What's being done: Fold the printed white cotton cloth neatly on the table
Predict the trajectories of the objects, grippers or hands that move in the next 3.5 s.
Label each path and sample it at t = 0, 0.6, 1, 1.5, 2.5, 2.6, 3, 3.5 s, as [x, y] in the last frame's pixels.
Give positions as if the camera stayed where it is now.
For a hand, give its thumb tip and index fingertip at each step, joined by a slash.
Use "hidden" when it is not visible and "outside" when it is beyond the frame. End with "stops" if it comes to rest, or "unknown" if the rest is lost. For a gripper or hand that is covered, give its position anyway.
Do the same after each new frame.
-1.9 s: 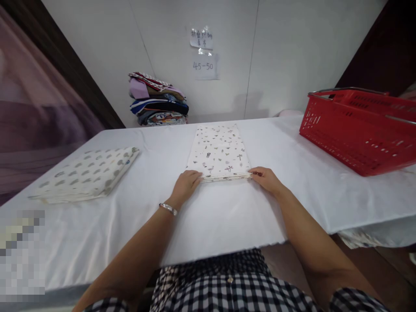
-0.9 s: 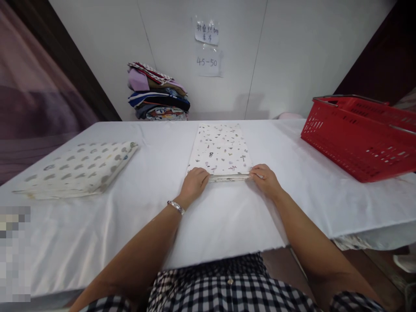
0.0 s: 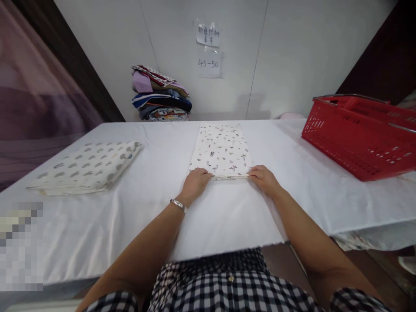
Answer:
white cotton cloth with small colorful prints: [221, 152] [221, 152] [221, 153] [220, 153] [219, 152] [220, 153] [218, 153] [204, 159]
left hand: [210, 177]/[213, 177] [190, 181]/[191, 176] [191, 181]/[191, 178] [191, 180]/[191, 178] [192, 174]/[189, 171] [192, 175]/[189, 170] [189, 174]/[188, 167] [160, 169]/[160, 162]
right hand: [250, 176]/[245, 176] [253, 179]/[246, 174] [253, 179]/[246, 174] [252, 179]/[247, 174] [250, 171]/[254, 165] [250, 172]/[253, 166] [247, 176]/[251, 176] [220, 181]/[219, 181]

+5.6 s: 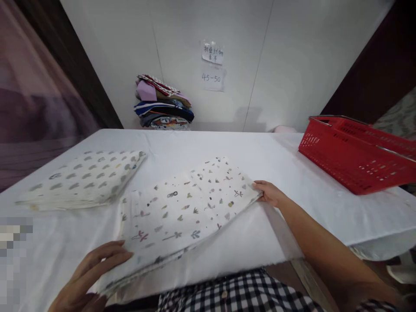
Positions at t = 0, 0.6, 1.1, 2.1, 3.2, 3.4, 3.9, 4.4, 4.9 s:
white cotton cloth with small colorful prints: [188, 211] [192, 207] [220, 194] [212, 184] stops
right hand: [251, 186]/[252, 183] [297, 161]/[295, 150] [265, 152]/[265, 150] [228, 156]/[225, 154] [224, 155]/[223, 155] [224, 154]/[223, 157] [228, 154]/[226, 154] [241, 151]/[242, 153] [243, 151]/[247, 151]

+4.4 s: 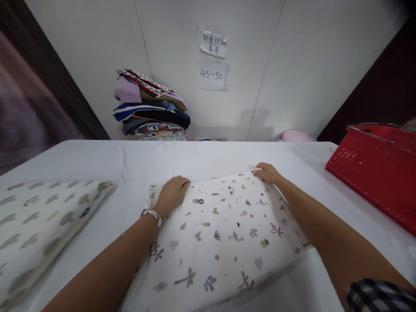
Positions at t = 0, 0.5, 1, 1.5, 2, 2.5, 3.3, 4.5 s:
white cotton cloth with small colorful prints: [214, 231] [214, 232] [214, 231] [217, 232] [221, 227] [220, 230] [221, 226] [218, 228]
left hand: [189, 183]/[191, 186] [189, 182]/[190, 185] [188, 182]/[190, 185] [189, 184]/[192, 186] [190, 185]/[194, 187] [152, 197]/[148, 202] [156, 191]/[154, 190] [168, 186]/[168, 188]
right hand: [253, 172]/[254, 173] [256, 172]/[261, 170] [256, 168]/[258, 164] [244, 178]/[242, 168] [222, 200]/[218, 186] stops

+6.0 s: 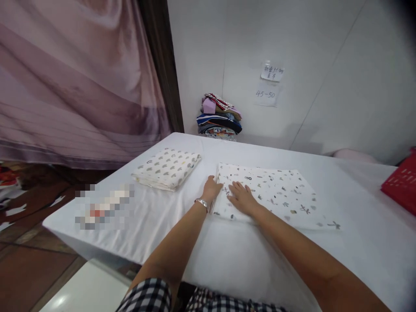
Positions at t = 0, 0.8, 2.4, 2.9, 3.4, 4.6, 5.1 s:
white cotton cloth with small colorful prints: [265, 192] [257, 195] [252, 201] [256, 195] [271, 133] [271, 205] [270, 205]
right hand: [228, 197]/[228, 187] [343, 233]/[340, 225] [293, 171]/[292, 168] [305, 165]/[302, 161] [370, 137]/[368, 133] [322, 250]/[306, 236] [273, 231]/[266, 227]

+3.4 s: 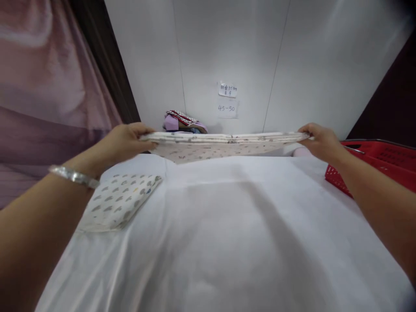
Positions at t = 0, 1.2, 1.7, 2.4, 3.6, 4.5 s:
white cotton cloth with small colorful prints: [224, 146] [233, 222] stops
right hand: [298, 140]/[296, 138] [286, 258]/[271, 246] [237, 252]/[231, 249] [242, 250]/[236, 253] [238, 252]/[233, 252] [239, 253]/[233, 253]

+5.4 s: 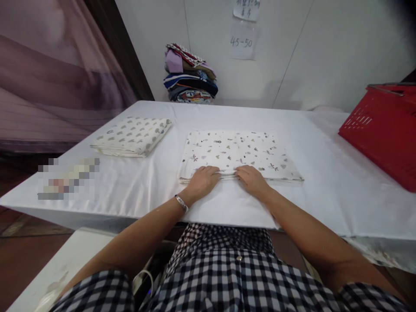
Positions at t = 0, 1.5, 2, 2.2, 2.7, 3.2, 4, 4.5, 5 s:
left hand: [219, 178]/[220, 178] [224, 176]/[227, 177] [218, 177]/[221, 178] [207, 176]/[211, 178] [200, 179]/[205, 180] [204, 179]/[207, 182] [216, 178]/[219, 178] [215, 179]/[217, 181] [226, 177]/[231, 175]

